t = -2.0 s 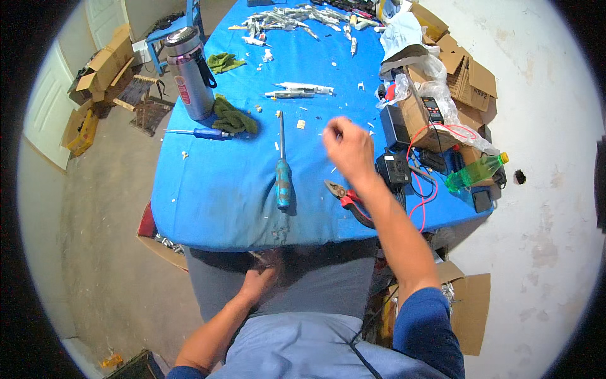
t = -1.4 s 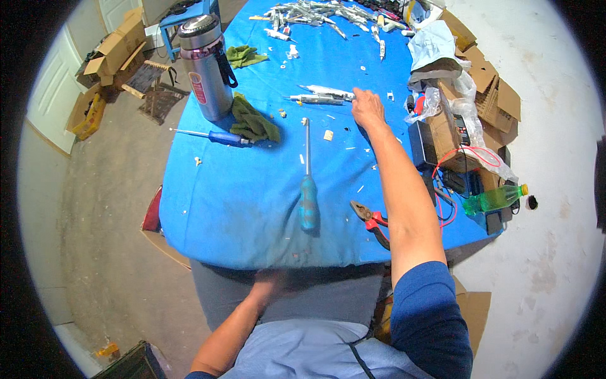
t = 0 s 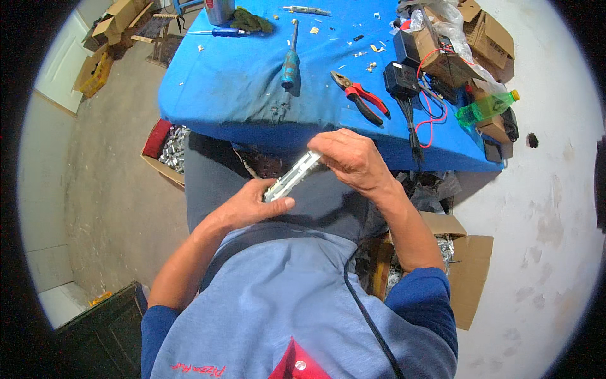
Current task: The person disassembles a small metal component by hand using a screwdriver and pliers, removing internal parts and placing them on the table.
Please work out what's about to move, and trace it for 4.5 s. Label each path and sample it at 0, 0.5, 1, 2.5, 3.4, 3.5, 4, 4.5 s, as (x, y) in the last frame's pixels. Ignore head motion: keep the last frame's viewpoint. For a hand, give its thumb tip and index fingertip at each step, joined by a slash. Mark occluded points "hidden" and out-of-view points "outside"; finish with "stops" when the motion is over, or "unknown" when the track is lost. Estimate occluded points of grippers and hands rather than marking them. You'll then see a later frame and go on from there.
silver and white metal component: (293, 176) (291, 202) (278, 199) (273, 188) (286, 196) (287, 196) (288, 196) (257, 177)
left hand: (294, 200)/(284, 206) (291, 220)/(281, 211) (282, 215)/(272, 213) (296, 202)/(281, 212) (306, 209)/(293, 222) (307, 208)/(296, 221) (305, 208)/(300, 211) (269, 176)/(278, 198)
right hand: (323, 159)/(314, 147) (311, 205)/(314, 184) (289, 205)/(302, 182) (398, 198)/(393, 190) (294, 197)/(290, 190) (298, 195)/(293, 188) (301, 195)/(296, 180) (298, 190)/(297, 187)

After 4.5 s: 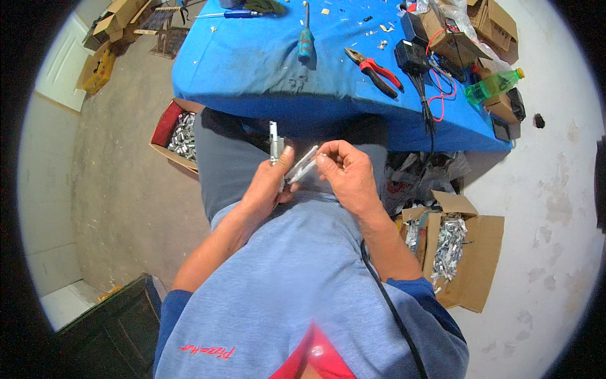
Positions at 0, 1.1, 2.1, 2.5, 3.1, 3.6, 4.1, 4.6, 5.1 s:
silver and white metal component: (276, 147) (291, 162) (305, 147) (309, 142) (312, 104) (301, 78) (263, 55) (271, 45) (276, 41)
teal-handled screwdriver: (305, 37) (305, 37) (305, 37) (305, 37) (305, 37) (305, 37) (305, 37) (305, 37) (313, 49)
left hand: (289, 146)/(297, 169) (279, 144)/(310, 178) (294, 154)/(302, 175) (293, 152)/(302, 173) (312, 128)/(314, 152) (269, 70)/(262, 87) (258, 47)/(250, 55) (264, 53)/(254, 56) (262, 51)/(252, 54)
right hand: (318, 158)/(317, 156) (357, 152)/(353, 145) (321, 129)/(318, 123) (327, 117)/(321, 109) (313, 97)/(301, 94) (305, 75)/(295, 75) (269, 44)/(264, 47) (276, 18)/(274, 15) (293, 50)/(317, 32)

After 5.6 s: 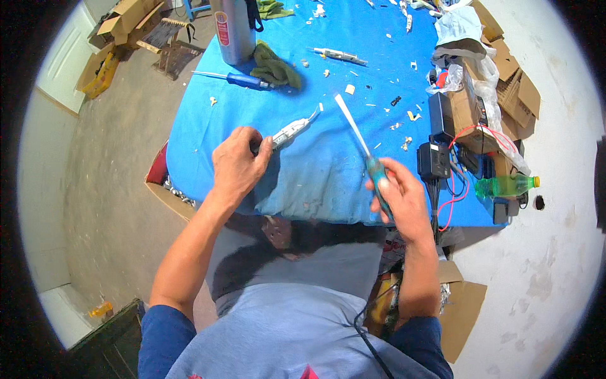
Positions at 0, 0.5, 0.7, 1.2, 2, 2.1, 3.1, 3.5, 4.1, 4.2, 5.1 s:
silver and white metal component: (289, 133) (288, 132) (289, 132) (290, 132) (286, 130) (286, 130) (288, 133) (291, 134) (284, 147) (285, 148) (276, 136)
teal-handled screwdriver: (371, 163) (358, 198) (351, 199) (350, 202) (353, 177) (353, 177) (359, 172) (365, 136) (334, 137) stops
left hand: (268, 141)/(257, 142) (279, 149)/(263, 142) (276, 147)/(264, 142) (275, 147)/(263, 144) (277, 148)/(266, 144) (278, 148)/(266, 144) (278, 149)/(266, 145) (277, 150)/(267, 144) (272, 151)/(265, 146) (268, 146)/(263, 144) (271, 145)/(264, 146)
right hand: (381, 180)/(375, 166) (376, 222)/(373, 200) (369, 219)/(369, 196) (364, 223)/(365, 204) (368, 203)/(367, 178) (368, 202)/(367, 177) (371, 192)/(374, 167) (368, 155)/(380, 138) (297, 139)/(295, 131) (296, 143)/(296, 133) (283, 138)/(281, 133)

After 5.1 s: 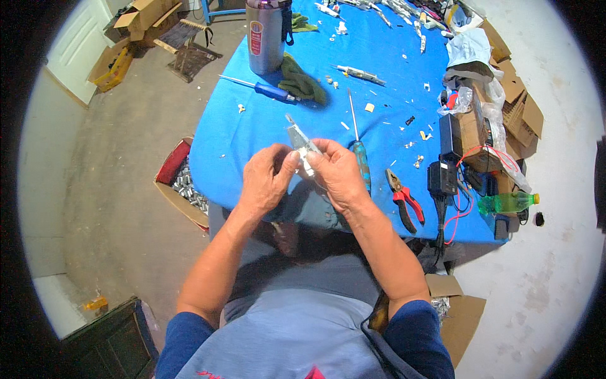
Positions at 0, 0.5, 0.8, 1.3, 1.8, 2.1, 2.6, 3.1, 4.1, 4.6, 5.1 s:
silver and white metal component: (302, 148) (290, 151) (284, 151) (274, 146) (276, 148) (270, 147) (280, 153) (286, 152) (282, 150) (313, 172) (311, 220)
slotted metal rail: hidden hidden (293, 137) (298, 133) (300, 127) (304, 123) (445, 227) (457, 315) hidden hidden hidden
left hand: (298, 156)/(289, 156) (287, 152)/(288, 157) (281, 150)/(285, 158) (263, 140)/(277, 160) (274, 149)/(279, 165) (272, 148)/(277, 161) (282, 158)/(284, 170) (289, 159)/(286, 165) (284, 156)/(286, 171) (288, 160)/(288, 175) (310, 220)/(294, 210)
right hand: (310, 151)/(306, 145) (299, 157)/(297, 152) (305, 152)/(302, 149) (313, 139)/(310, 138) (314, 125)/(316, 126) (333, 127)/(323, 130) (449, 240)/(446, 234) (455, 317)/(454, 317) (294, 144)/(286, 148) (314, 152)/(305, 164) (311, 207)/(310, 219)

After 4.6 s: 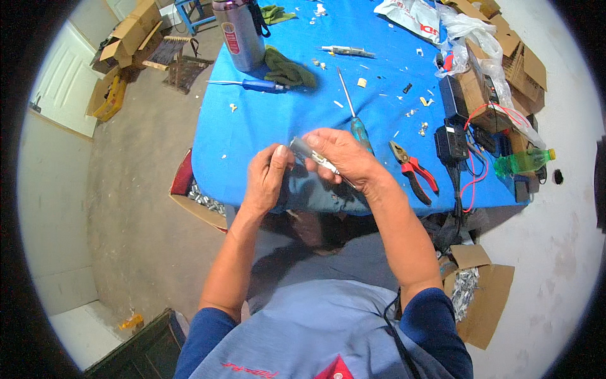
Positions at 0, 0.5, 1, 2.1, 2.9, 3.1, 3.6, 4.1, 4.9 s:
silver and white metal component: (312, 156) (319, 205) (330, 237) (334, 275) (320, 266) (321, 270) (325, 269) (332, 274) (324, 259)
left hand: (285, 149)/(290, 163) (318, 205)/(301, 198) (326, 241)/(322, 243) (341, 279)/(333, 278) (329, 268)/(320, 269) (332, 272)/(324, 273) (334, 271)/(326, 271) (340, 279)/(329, 274) (330, 261)/(314, 260)
right hand: (310, 136)/(304, 150) (315, 192)/(317, 204) (347, 241)/(347, 232) (353, 274)/(355, 270) (335, 269)/(336, 262) (337, 272)/(337, 265) (341, 273)/(340, 265) (347, 279)/(347, 270) (334, 263)/(340, 260)

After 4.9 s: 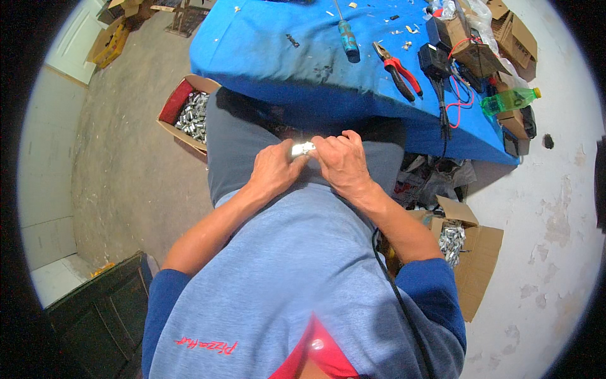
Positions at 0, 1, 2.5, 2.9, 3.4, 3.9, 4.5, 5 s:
silver and white metal component: (302, 150) (301, 151) (318, 164) (318, 162) (317, 162) (317, 166) stops
left hand: (308, 155)/(291, 156) (307, 154)/(293, 158) (324, 174)/(311, 169) (317, 171)/(310, 163) (315, 170)/(310, 163) (320, 176)/(314, 168) (314, 175)/(311, 166) (325, 179)/(315, 172)
right hand: (312, 152)/(318, 148) (411, 177)/(417, 167) (336, 144)/(326, 153) (343, 145)/(328, 150) (330, 157)/(327, 151) (331, 161)/(329, 155) stops

